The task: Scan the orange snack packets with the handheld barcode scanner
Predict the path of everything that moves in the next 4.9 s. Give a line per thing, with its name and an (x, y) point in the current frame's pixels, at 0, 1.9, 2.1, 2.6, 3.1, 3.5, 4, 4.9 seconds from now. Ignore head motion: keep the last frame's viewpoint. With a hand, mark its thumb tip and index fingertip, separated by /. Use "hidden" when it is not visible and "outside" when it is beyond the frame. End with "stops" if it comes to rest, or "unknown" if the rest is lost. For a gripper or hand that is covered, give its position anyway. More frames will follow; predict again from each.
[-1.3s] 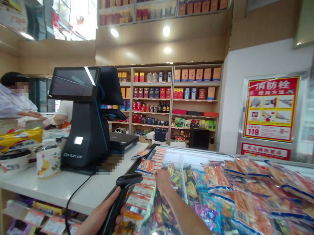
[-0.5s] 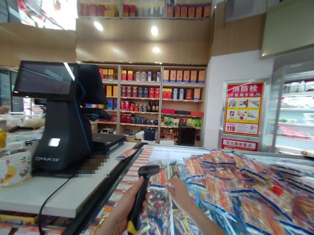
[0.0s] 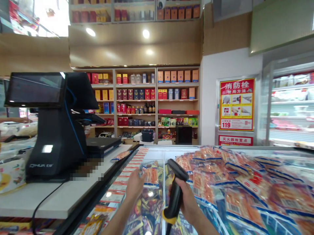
black and yellow barcode scanner: (176, 191) (227, 178) (220, 177) (212, 179) (207, 181) (192, 182) (186, 193) (191, 189)
orange snack packet: (151, 176) (190, 161) (177, 166) stops
orange snack packet: (121, 156) (121, 156) (121, 156) (123, 155) (131, 148) (147, 155) (143, 163) (153, 171)
left hand: (147, 174)/(144, 172) (182, 158)/(181, 157) (156, 158)/(154, 157) (121, 159)/(116, 156) (125, 154)/(124, 154) (141, 160)/(141, 159) (135, 157)/(136, 155) (150, 163)/(148, 165)
right hand: (176, 178)/(170, 183) (226, 166)/(223, 170) (218, 168)/(217, 172) (210, 172)/(206, 176) (203, 170)/(198, 172) (190, 170)/(183, 172) (184, 178)/(177, 185) (188, 175)/(185, 187)

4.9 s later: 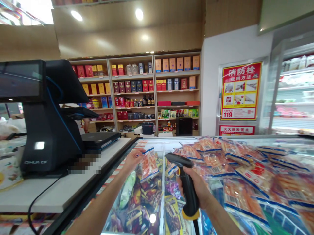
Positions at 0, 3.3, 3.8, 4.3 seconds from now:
black and yellow barcode scanner: (186, 183) (92, 208) (111, 224) (106, 219)
orange snack packet: (149, 164) (158, 174) (171, 163) (166, 157)
left hand: (145, 156)/(143, 159) (102, 196)/(104, 201) (113, 211)/(123, 217) (114, 201)/(123, 207)
right hand: (184, 169)/(180, 181) (164, 174)/(168, 165) (169, 163)/(170, 158) (169, 155)/(171, 152)

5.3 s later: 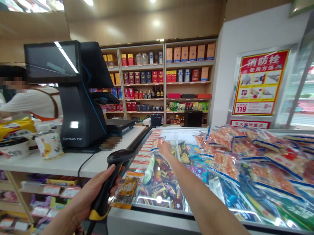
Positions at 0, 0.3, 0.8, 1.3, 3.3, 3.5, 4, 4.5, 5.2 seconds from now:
black and yellow barcode scanner: (110, 180) (131, 182) (161, 189) (162, 183) (161, 178) (164, 179) (171, 174) (172, 172) (143, 173)
orange snack packet: (157, 144) (168, 146) stops
orange snack packet: (226, 164) (226, 164) (226, 163) hidden (165, 144) stops
orange snack packet: hidden hidden hidden hidden hidden (217, 144) (205, 143) (193, 144) (168, 146)
left hand: (117, 168)/(121, 174) (136, 171)/(139, 180) (165, 176)/(167, 185) (168, 170)/(170, 182) (167, 165)/(166, 175) (170, 166)/(170, 174) (176, 162)/(179, 172) (175, 159)/(179, 167) (147, 161)/(151, 165)
right hand: (159, 143)/(161, 143) (176, 144)/(177, 140) (233, 157)/(239, 159) unknown

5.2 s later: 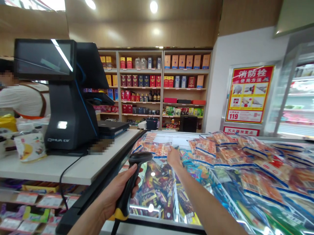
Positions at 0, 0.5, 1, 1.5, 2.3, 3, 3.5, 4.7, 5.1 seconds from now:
black and yellow barcode scanner: (132, 180) (141, 181) (160, 187) (159, 185) (134, 184) (108, 186) (152, 185) (168, 189) (157, 185)
orange snack packet: (206, 146) (206, 146) (206, 146) (189, 144) (173, 145) (139, 152) (142, 156) stops
orange snack packet: hidden hidden hidden hidden hidden (202, 153) (208, 151) (199, 148) (187, 147)
left hand: (137, 166)/(142, 171) (147, 167)/(151, 173) (165, 173)/(169, 180) (165, 170)/(167, 178) (141, 167)/(144, 174) (117, 171)/(119, 181) (159, 170)/(161, 177) (172, 171)/(175, 181) (162, 169)/(165, 179)
right hand: (171, 151)/(170, 147) (189, 144)/(191, 139) (214, 150)/(214, 146) (199, 151)/(196, 143) (181, 153)/(179, 145) (146, 158)/(143, 154) (203, 152)/(204, 150) (201, 154)/(200, 154) (193, 154)/(192, 155)

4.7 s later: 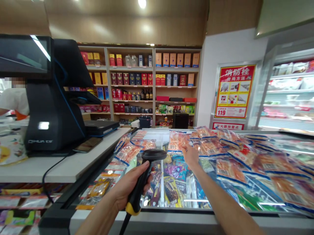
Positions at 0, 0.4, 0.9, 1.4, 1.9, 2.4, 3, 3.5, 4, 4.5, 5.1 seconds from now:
black and yellow barcode scanner: (144, 176) (134, 174) (113, 175) (133, 175) (151, 175) (139, 178) (127, 180) (130, 177) (100, 168) (113, 174) (122, 176)
orange snack packet: (179, 141) (168, 140) (146, 149) (147, 147) stops
orange snack packet: hidden hidden hidden hidden (203, 146) (198, 148) (175, 154) (169, 138) (150, 133) (138, 135) (138, 135)
left hand: (148, 161)/(152, 170) (139, 160)/(143, 168) (120, 161)/(125, 165) (139, 160)/(143, 166) (156, 160)/(159, 167) (146, 161)/(149, 171) (132, 165)/(138, 173) (137, 162)/(144, 169) (106, 154)/(111, 163) (118, 159)/(125, 165) (130, 159)/(136, 166)
right hand: (183, 146)/(182, 147) (175, 147)/(175, 148) (154, 154)/(152, 155) (187, 145)/(188, 145) (202, 152)/(206, 146) (198, 147)/(203, 146) (177, 149)/(179, 154) (175, 137)/(174, 136) (154, 132)/(154, 129) (172, 136)/(175, 133) (180, 140)/(187, 134)

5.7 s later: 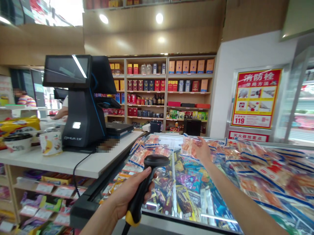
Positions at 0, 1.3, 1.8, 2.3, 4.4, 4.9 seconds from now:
black and yellow barcode scanner: (145, 185) (113, 191) (150, 186) (149, 190) (150, 177) (151, 182)
orange snack packet: (190, 147) (154, 157) (143, 157) (143, 157) hidden hidden
orange snack packet: hidden (203, 158) (196, 155) (188, 151) (165, 151) (165, 151)
orange snack packet: hidden hidden hidden hidden (191, 150) (192, 160)
left hand: (150, 168)/(157, 177) (122, 174)/(127, 184) (153, 170)/(159, 178) (155, 174)/(160, 183) (154, 166)/(157, 175) (155, 169)/(159, 178)
right hand: (194, 142)/(198, 137) (159, 151)/(162, 148) unknown

